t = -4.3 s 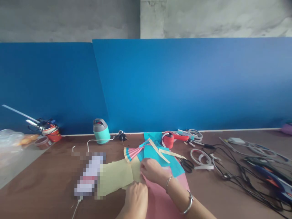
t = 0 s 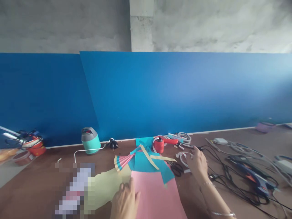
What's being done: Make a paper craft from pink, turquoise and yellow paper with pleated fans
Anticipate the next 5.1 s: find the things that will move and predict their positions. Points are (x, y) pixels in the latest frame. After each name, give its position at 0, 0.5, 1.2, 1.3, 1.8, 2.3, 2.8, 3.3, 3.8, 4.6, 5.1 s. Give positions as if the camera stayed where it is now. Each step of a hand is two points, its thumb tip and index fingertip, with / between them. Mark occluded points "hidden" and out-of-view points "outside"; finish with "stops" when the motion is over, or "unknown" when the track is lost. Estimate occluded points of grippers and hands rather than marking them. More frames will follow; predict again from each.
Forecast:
yellow paper strip: (149, 158) (149, 158) (149, 161) (150, 166) (151, 170) (146, 168) (145, 176) (145, 168) (145, 166) (145, 170) (146, 172)
left hand: (133, 192)/(133, 184) (146, 199)/(147, 180) (135, 175)/(131, 158) (135, 167)/(127, 152) (143, 166)/(145, 168) (134, 167)/(134, 173) (132, 174)/(128, 179) (133, 166)/(131, 170) (133, 164)/(131, 167) (133, 170)/(131, 172) (133, 170)/(132, 169)
right hand: (189, 153)/(190, 148) (165, 162)/(161, 160) (157, 166)/(157, 170) (157, 169)/(157, 172) (163, 168)/(162, 171) (159, 169)/(156, 168) (161, 176)/(159, 175) (159, 168)/(159, 169) (158, 162)/(159, 169) (161, 171)/(161, 169) (162, 176)/(159, 176)

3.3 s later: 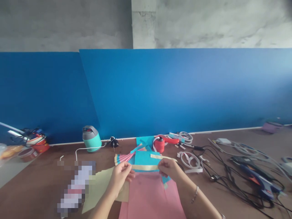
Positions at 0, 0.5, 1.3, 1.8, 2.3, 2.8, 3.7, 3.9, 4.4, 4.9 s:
yellow paper strip: (145, 167) (145, 165) (145, 170) (146, 172) (146, 174) stops
left hand: (133, 165)/(131, 169) (132, 163)/(131, 166) (133, 169)/(131, 170) (133, 169)/(132, 167) (132, 173)/(130, 173) (130, 175)/(130, 174) (129, 175)/(130, 174) stops
right hand: (159, 168)/(159, 169) (158, 162)/(159, 168) (161, 170)/(161, 169) (162, 175)/(159, 175) (162, 175)/(161, 176) (164, 175)/(161, 177) (165, 175)/(162, 178) stops

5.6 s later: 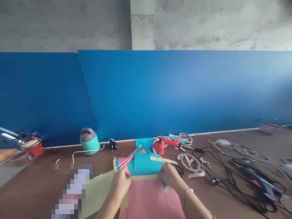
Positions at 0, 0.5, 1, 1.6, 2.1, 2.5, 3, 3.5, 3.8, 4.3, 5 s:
yellow paper strip: (163, 160) (163, 160) (163, 160) (163, 160) (163, 160) (161, 162) (174, 161) (174, 174) stops
white double-sided tape roll: (191, 162) (191, 162) (191, 162) (191, 162) (191, 162) (191, 162) (191, 162) (191, 162) (191, 162) (178, 146) (151, 164)
turquoise paper strip: (137, 150) (137, 150) (137, 150) (137, 150) (137, 150) (137, 150) (137, 150) (145, 151) stops
left hand: (125, 179)/(129, 178) (126, 179)/(129, 179) (123, 179)/(128, 175) (146, 197)/(145, 177) (146, 197)/(146, 178) (149, 201)/(148, 180) (150, 203)/(149, 182) (149, 201)/(148, 180) (148, 199)/(147, 181) (147, 198)/(147, 180) (140, 187)/(144, 171)
right hand: (164, 177)/(163, 181) (163, 177)/(162, 182) (163, 177)/(162, 181) (154, 194)/(147, 177) (166, 170)/(160, 164) (166, 160)/(163, 160) (156, 157)/(153, 151) (155, 163)/(152, 164) (169, 161)/(163, 158) (179, 154)/(178, 152) (149, 179)/(143, 175)

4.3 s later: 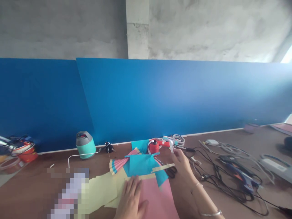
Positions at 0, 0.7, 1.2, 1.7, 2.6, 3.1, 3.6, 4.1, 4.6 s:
white double-sided tape roll: (172, 147) (146, 165) (147, 170) (152, 170) (164, 171) (162, 164) (161, 163) (162, 164) (160, 161)
white tape strip: hidden hidden (136, 177) (139, 172) (143, 174) (142, 170) stops
left hand: (143, 199)/(143, 182) (136, 187)/(139, 171) (132, 180)/(133, 183) (127, 171)/(125, 175) (127, 173)/(125, 179) (124, 172)/(122, 176) (123, 171)/(121, 175) (123, 171)/(121, 175) (125, 180)/(127, 180)
right hand: (173, 155)/(171, 153) (144, 179)/(139, 176) (143, 178)/(145, 182) (154, 171)/(156, 179) (164, 175)/(164, 180) (163, 168)/(156, 160) (161, 166)/(158, 168) (161, 165)/(159, 167) (160, 160)/(159, 162)

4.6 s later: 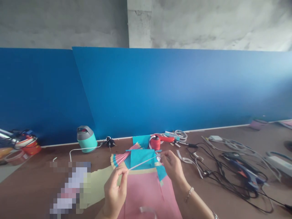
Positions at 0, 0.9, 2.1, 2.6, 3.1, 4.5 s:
white double-sided tape roll: (162, 156) (175, 156) (177, 158) stops
white tape strip: (142, 163) (133, 164) (141, 171) (140, 173) stops
left hand: (126, 174)/(128, 174) (122, 167)/(121, 169) (126, 172)/(126, 175) unknown
right hand: (162, 155)/(160, 158) (165, 155)/(167, 149) (155, 170)/(153, 166) (158, 172)/(153, 167) stops

